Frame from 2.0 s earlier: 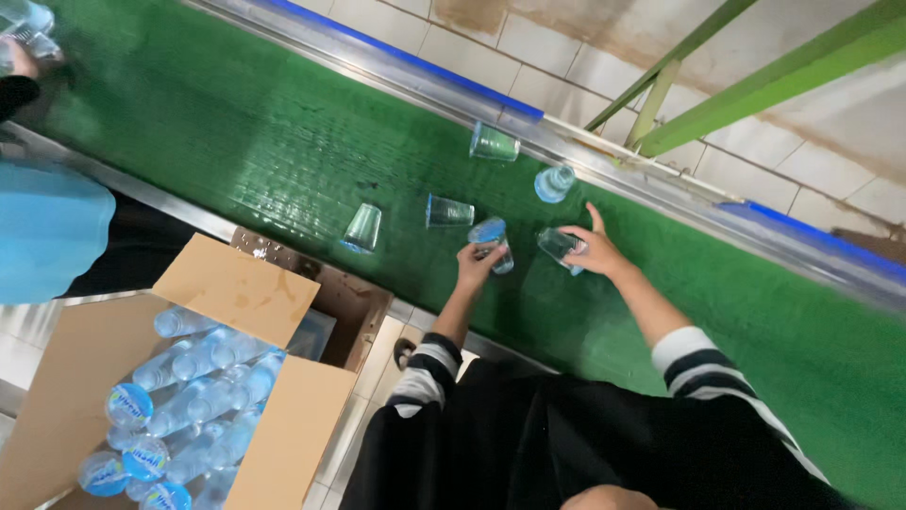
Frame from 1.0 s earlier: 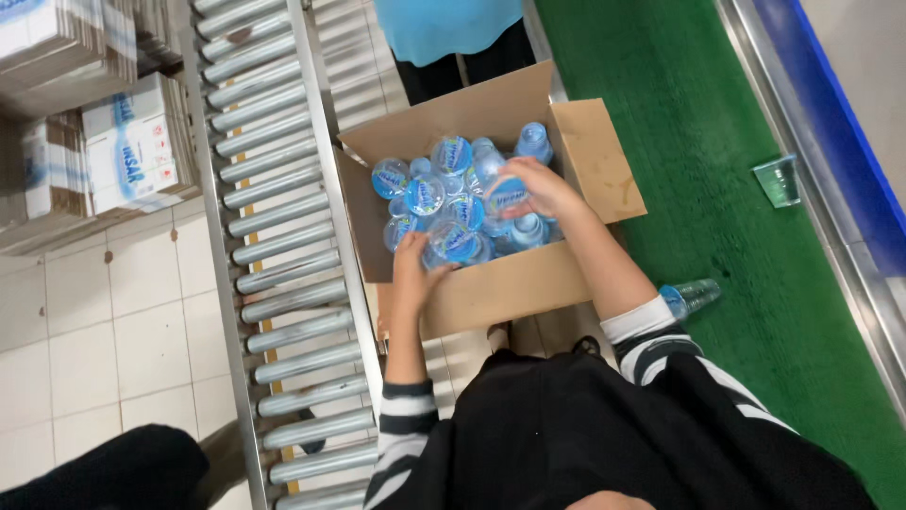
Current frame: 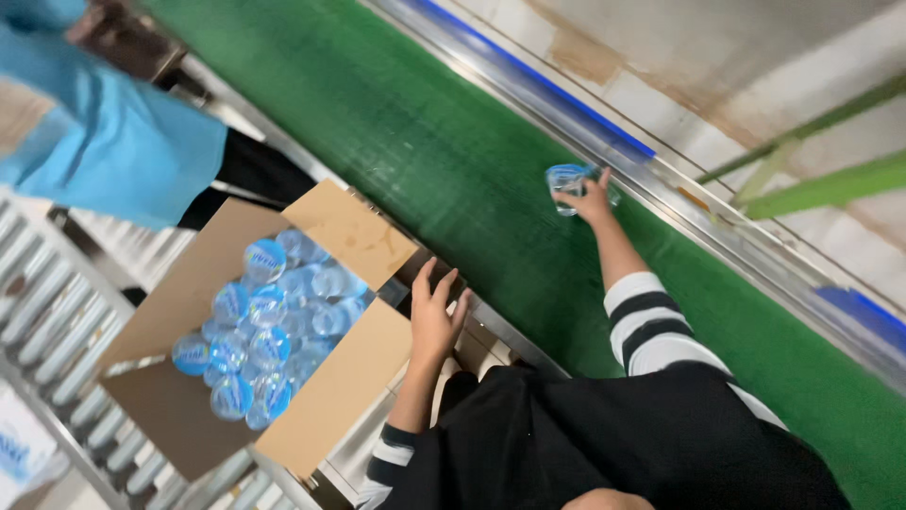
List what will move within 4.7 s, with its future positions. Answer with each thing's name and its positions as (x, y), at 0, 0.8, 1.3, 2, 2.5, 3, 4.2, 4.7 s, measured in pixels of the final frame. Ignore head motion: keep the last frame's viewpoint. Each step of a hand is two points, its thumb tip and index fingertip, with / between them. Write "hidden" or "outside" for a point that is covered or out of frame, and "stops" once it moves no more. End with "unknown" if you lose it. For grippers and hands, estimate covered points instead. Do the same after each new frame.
bunch of sealed water cups: (572, 187) (291, 249) (303, 258) hidden hidden hidden hidden hidden
left hand: (467, 298)/(456, 279) (275, 394)/(259, 390) (313, 370)/(287, 357) (334, 326)/(297, 309) (354, 299)/(304, 277) (342, 298)/(300, 278) stops
right hand: (540, 196)/(571, 180) (270, 293)/(278, 253) (340, 271)/(348, 245) (354, 284)/(365, 259) (318, 261)/(337, 247) (302, 269)/(329, 256) (313, 274)/(334, 254) (317, 274)/(337, 253)

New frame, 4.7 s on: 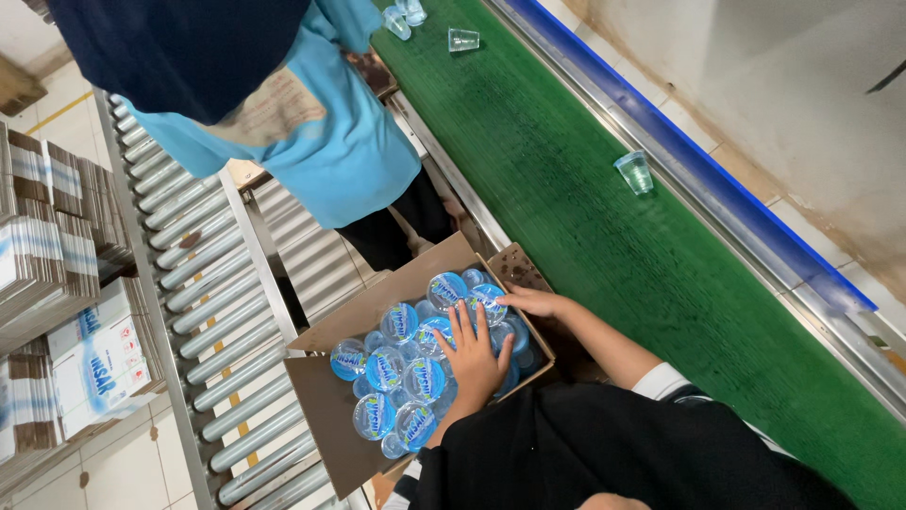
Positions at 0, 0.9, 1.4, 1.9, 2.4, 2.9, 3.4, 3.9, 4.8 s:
clear water cup with blue lid: (634, 173) (700, 200) (595, 232) (362, 423) hidden hidden hidden hidden hidden
left hand: (515, 342)/(481, 311) (516, 341)/(485, 307) (513, 342)/(482, 312) (404, 388)/(380, 370) (503, 377)/(470, 337) (511, 406)/(464, 383) (504, 417)/(457, 384) (445, 352)/(392, 327) (437, 350)/(400, 326)
right hand: (494, 307)/(503, 291) (667, 237)/(724, 203) (594, 247)/(628, 230) (483, 430)/(474, 393) (474, 323)/(478, 284) (477, 329)/(480, 294) (478, 330)/(479, 296) (475, 334)/(481, 290) (443, 351)/(437, 309)

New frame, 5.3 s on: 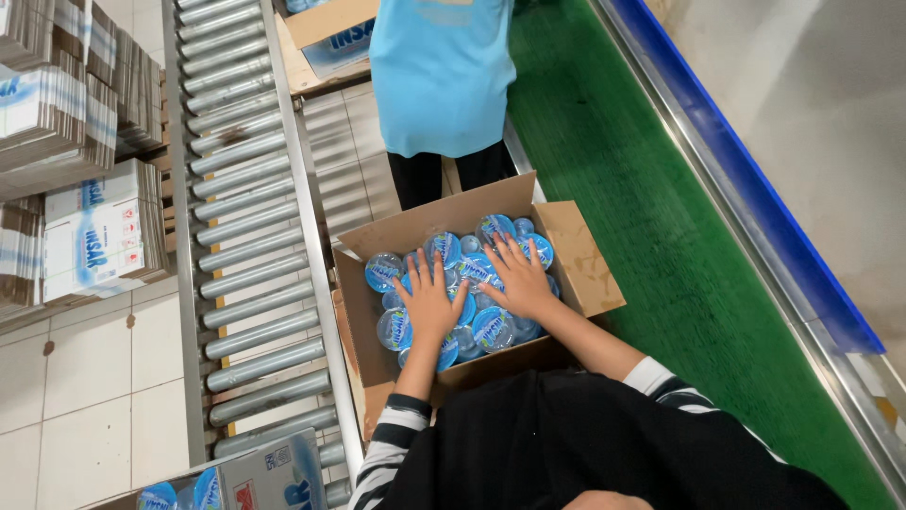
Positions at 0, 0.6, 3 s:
right hand: (476, 290)/(482, 249) (479, 293)/(485, 253) (620, 219)/(649, 210)

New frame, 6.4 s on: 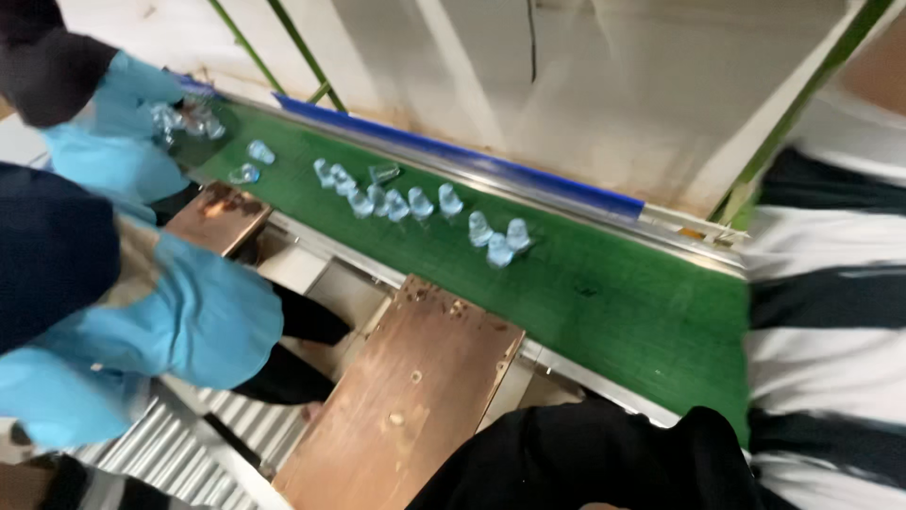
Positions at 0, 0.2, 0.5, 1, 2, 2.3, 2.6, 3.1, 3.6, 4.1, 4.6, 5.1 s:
white INSAR cardboard box: hidden (281, 263) (372, 345) (395, 370) (406, 388) (384, 370) (394, 374) (386, 322) stops
bunch of sealed water cups: hidden hidden hidden hidden (557, 249) (557, 249) (557, 249) (557, 249) (770, 191) (469, 334) (390, 435) (402, 383)
bunch of sealed water cups: hidden hidden hidden (597, 267) (597, 267) (597, 267) (597, 267) (597, 267) (865, 205) (563, 250) (332, 412) (374, 370)

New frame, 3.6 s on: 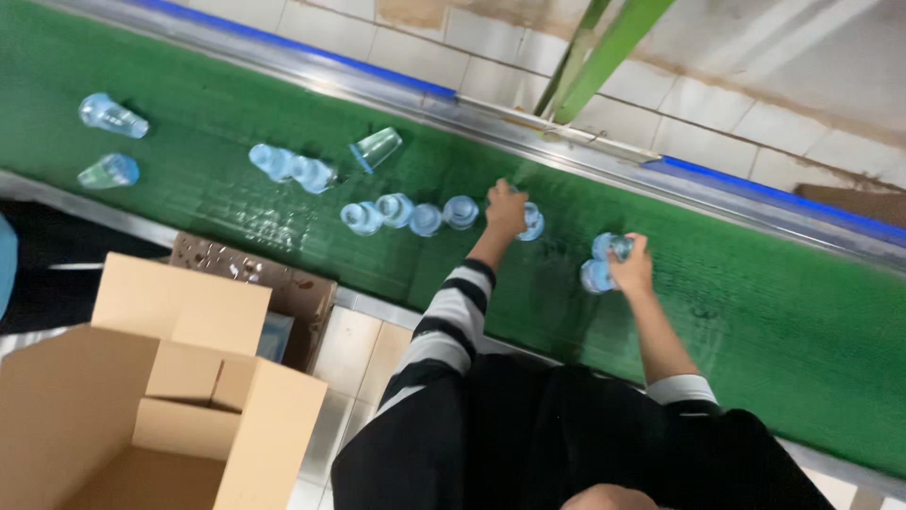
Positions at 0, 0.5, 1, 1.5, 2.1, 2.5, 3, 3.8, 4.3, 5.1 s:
bunch of sealed water cups: (522, 217) outside outside outside stops
bunch of sealed water cups: (606, 262) outside outside outside stops
bunch of sealed water cups: hidden hidden (405, 346) (405, 346) (497, 296) (485, 271) (94, 478) (144, 491) hidden hidden
bunch of sealed water cups: hidden hidden (452, 363) (452, 363) (557, 244) (514, 203) (129, 328) (112, 412) stops
bunch of sealed water cups: hidden hidden hidden hidden hidden hidden hidden (344, 274) (455, 277) (137, 482)
bunch of sealed water cups: hidden hidden hidden hidden hidden hidden hidden (380, 295) (573, 255) (371, 229)
left hand: (530, 238)/(534, 205) outside outside outside (525, 324)/(520, 262) (507, 278)/(482, 246) (110, 456)/(81, 458) (257, 400)/(223, 379) (491, 306)/(484, 295) (216, 494)/(193, 466)
right hand: (605, 250)/(628, 234) (329, 387)/(304, 365) outside (227, 379)/(188, 364) (543, 226)/(560, 201) (509, 187)/(532, 177) (137, 315)/(116, 286) (257, 300)/(249, 281) (594, 205)/(573, 231) (386, 206)/(398, 207)

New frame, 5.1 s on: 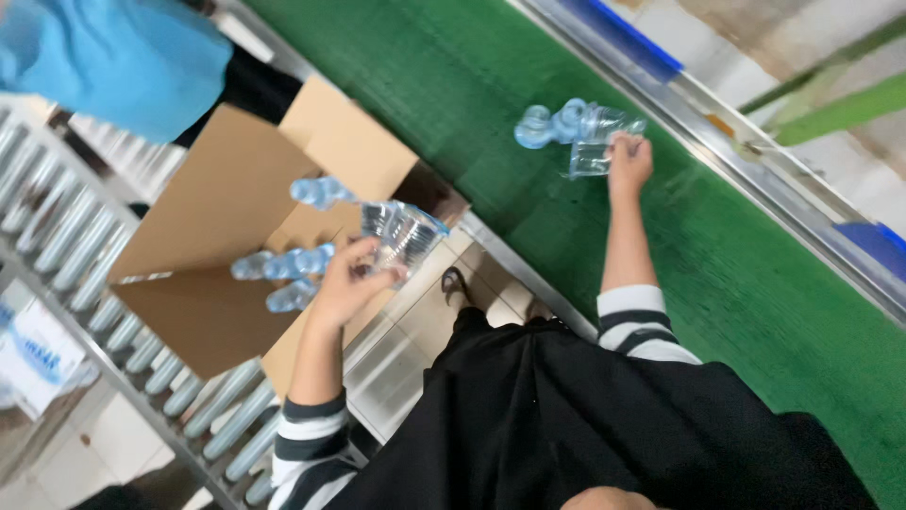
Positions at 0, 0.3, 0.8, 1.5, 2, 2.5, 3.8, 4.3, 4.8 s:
bunch of sealed water cups: (401, 235) (307, 216) (292, 218) hidden hidden hidden hidden hidden hidden
bunch of sealed water cups: (603, 142) (373, 201) (337, 238) hidden hidden hidden hidden hidden hidden
clear water cup with blue lid: (571, 120) (571, 120) (571, 120) (571, 120) (698, 151) (208, 311) (253, 304) stops
clear water cup with blue lid: (534, 127) (534, 127) (534, 127) (707, 268) (673, 187) (245, 251) (263, 262) stops
left hand: (401, 285)/(389, 257) (328, 235)/(314, 216) (318, 245)/(301, 227) (700, 209)/(731, 204) (661, 185)/(679, 136) (251, 299)/(189, 292) (315, 323)/(311, 322) (319, 326)/(318, 324) (316, 329)/(316, 331)
right hand: (617, 130)/(625, 136) (410, 189)/(410, 154) (352, 274)/(328, 223) (689, 285)/(730, 266) (650, 206)/(691, 178) (225, 291)/(206, 257) (301, 301)/(332, 268) (358, 258)/(351, 234) (332, 207)/(328, 173)

